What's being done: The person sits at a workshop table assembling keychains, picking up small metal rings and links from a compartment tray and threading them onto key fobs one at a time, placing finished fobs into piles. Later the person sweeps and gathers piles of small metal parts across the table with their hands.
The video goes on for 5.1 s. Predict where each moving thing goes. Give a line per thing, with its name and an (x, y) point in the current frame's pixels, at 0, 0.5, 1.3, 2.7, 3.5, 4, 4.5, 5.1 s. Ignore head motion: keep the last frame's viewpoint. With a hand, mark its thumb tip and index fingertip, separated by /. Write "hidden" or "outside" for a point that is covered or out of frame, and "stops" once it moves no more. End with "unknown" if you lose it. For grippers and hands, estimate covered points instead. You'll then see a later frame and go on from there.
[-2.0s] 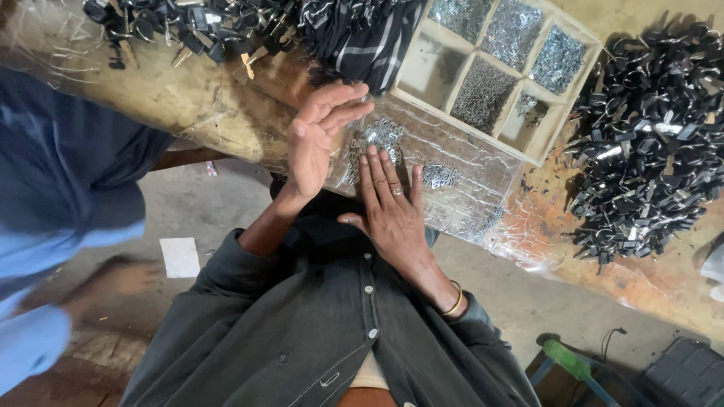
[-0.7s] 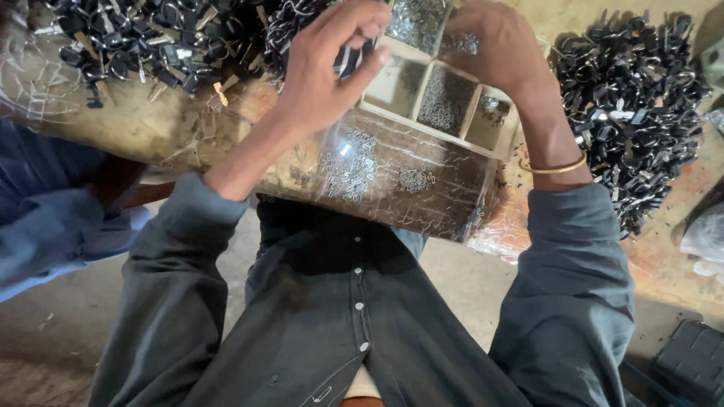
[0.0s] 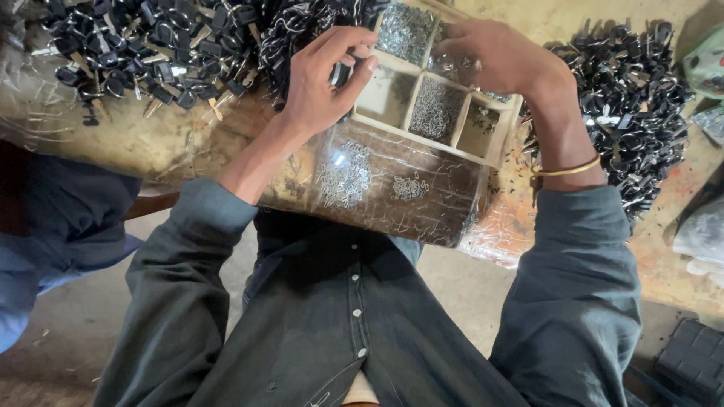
bunch of silver metal plates: (449, 66) (446, 65) (459, 47) (411, 209) (403, 212) (400, 195) (409, 190) (404, 199)
left hand: (373, 60)/(377, 39) (370, 58)/(373, 38) (376, 105)/(390, 92) (397, 199)/(423, 152) (394, 200)/(421, 156) (382, 191)/(413, 154) (383, 191)/(411, 155) (379, 196)/(411, 159)
right hand: (457, 72)/(440, 51) (456, 74)/(441, 59) (457, 57)/(447, 40) (401, 215)/(394, 197) (420, 207)/(411, 188) (408, 220)/(403, 196) (375, 242)/(390, 191) (420, 229)/(423, 221)

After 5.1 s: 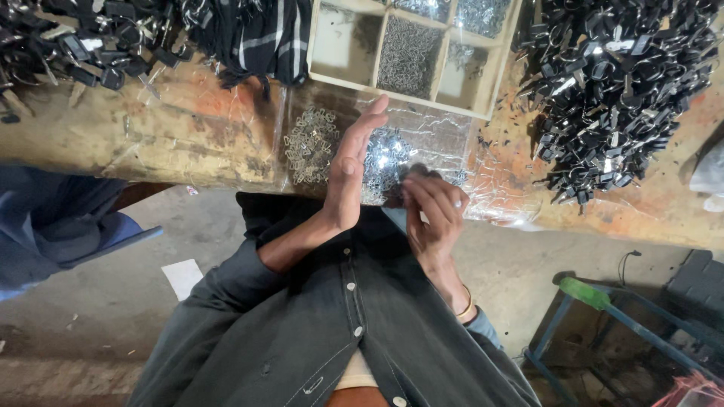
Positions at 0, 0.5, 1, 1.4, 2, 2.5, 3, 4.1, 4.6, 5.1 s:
left hand: (347, 164)/(385, 115) (319, 172)/(355, 118) (308, 191)/(344, 116) (197, 174)/(192, 88) (175, 142)/(198, 72) (166, 139)/(191, 70) (163, 140)/(193, 74) (153, 141)/(191, 77) stops
right hand: (406, 191)/(408, 182) (362, 200)/(375, 160) (346, 196)/(356, 152) (339, 197)/(365, 145) (339, 196)/(382, 136) (369, 189)/(412, 137) (341, 209)/(379, 146) (422, 183)/(420, 169) (432, 185)/(429, 173) (464, 18)/outside

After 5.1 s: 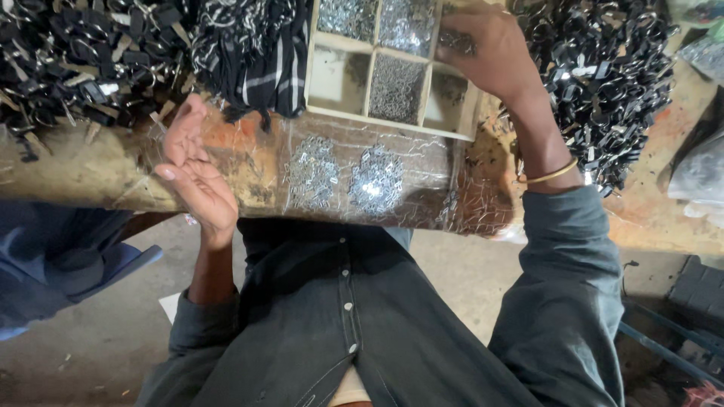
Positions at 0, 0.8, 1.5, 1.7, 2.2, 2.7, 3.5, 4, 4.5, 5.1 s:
bunch of bluish metal plates: (456, 43) (452, 47) (450, 52) (450, 50) (452, 48) (462, 45) (496, 123) (446, 214) (450, 207) (444, 201)
left hand: (159, 170)/(197, 115) (367, 224)/(370, 200) (396, 241)/(407, 182) (391, 241)/(399, 184) (392, 258)/(397, 201) (399, 246)/(396, 185) (408, 210)/(430, 166) (428, 208)/(440, 159) (425, 209)/(444, 162) (376, 222)/(411, 180)
right hand: (444, 54)/(446, 25) (458, 56)/(441, 34) (454, 56)/(444, 43) (460, 54)/(445, 41) (452, 56)/(445, 39) (456, 53)/(455, 39) (482, 121)/(480, 104) (427, 218)/(424, 204) (444, 208)/(438, 193) (476, 96)/(466, 88)

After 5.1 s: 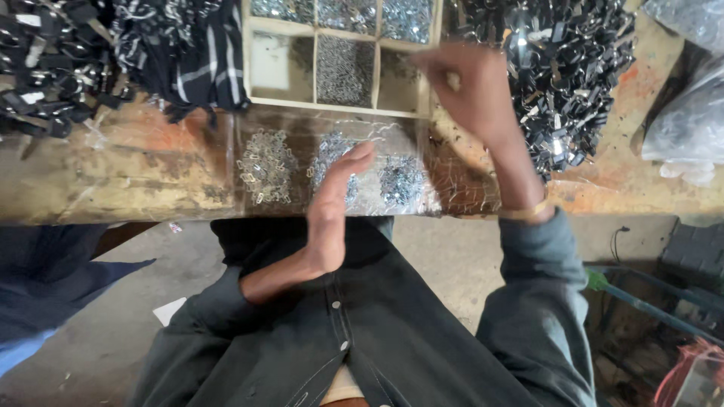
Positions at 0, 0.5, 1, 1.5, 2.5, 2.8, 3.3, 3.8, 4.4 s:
small pinch of metal plates: hidden (403, 19) (408, 17) (411, 172) hidden hidden hidden hidden hidden
left hand: (329, 209)/(367, 163) (288, 222)/(333, 178) (340, 205)/(376, 172) (374, 196)/(398, 151) (225, 216)/(242, 149) (105, 189)/(100, 118) (88, 173)/(108, 115) (80, 174)/(101, 113) (65, 177)/(66, 128)
right hand: (432, 69)/(420, 61) (406, 30)/(397, 17) (411, 18)/(409, 3) (418, 178)/(409, 167) (374, 213)/(384, 167) (367, 224)/(381, 171) (368, 219)/(389, 161) (362, 220)/(371, 176) (419, 211)/(429, 188)

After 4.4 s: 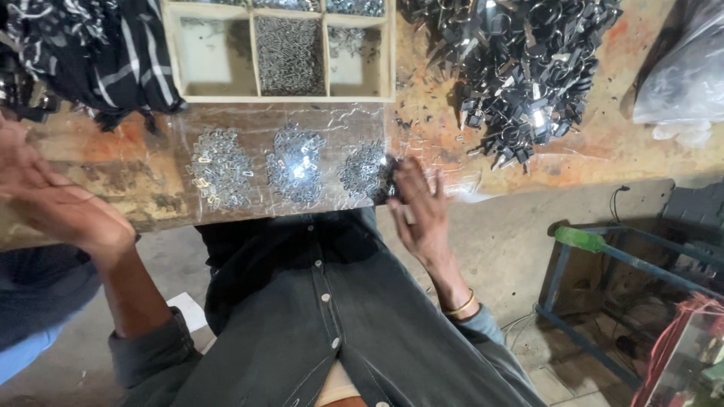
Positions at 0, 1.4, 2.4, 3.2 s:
left hand: (4, 195)/outside (1, 213)/(13, 132) (36, 194)/(63, 156) (18, 197)/(24, 130)
right hand: (395, 196)/(403, 172) (435, 175)/(437, 162) (447, 219)/(451, 206) (416, 211)/(444, 168)

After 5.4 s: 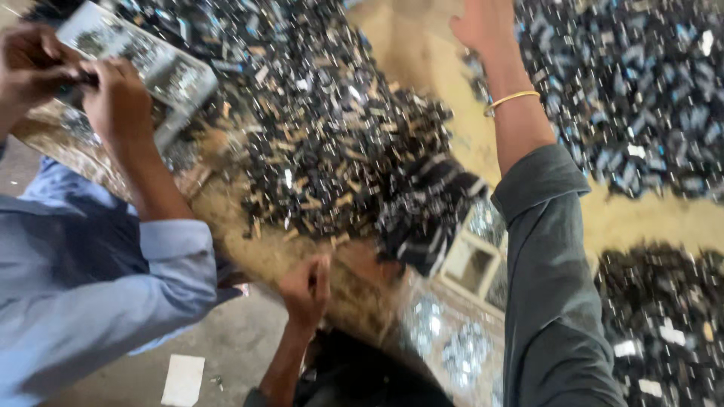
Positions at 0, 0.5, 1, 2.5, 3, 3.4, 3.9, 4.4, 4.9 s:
handful of blue lock cylinders: hidden hidden hidden (413, 19) (440, 100) (461, 161) (485, 232) (473, 275) (472, 274)
left hand: (324, 261)/(324, 261) (320, 266)/(322, 268) (331, 266)/(329, 267) (317, 259)/(321, 259) (312, 258)/(319, 259) (380, 248)/(386, 232) (473, 217)/(487, 199) (457, 222)/(480, 235) (482, 230)/(494, 214)

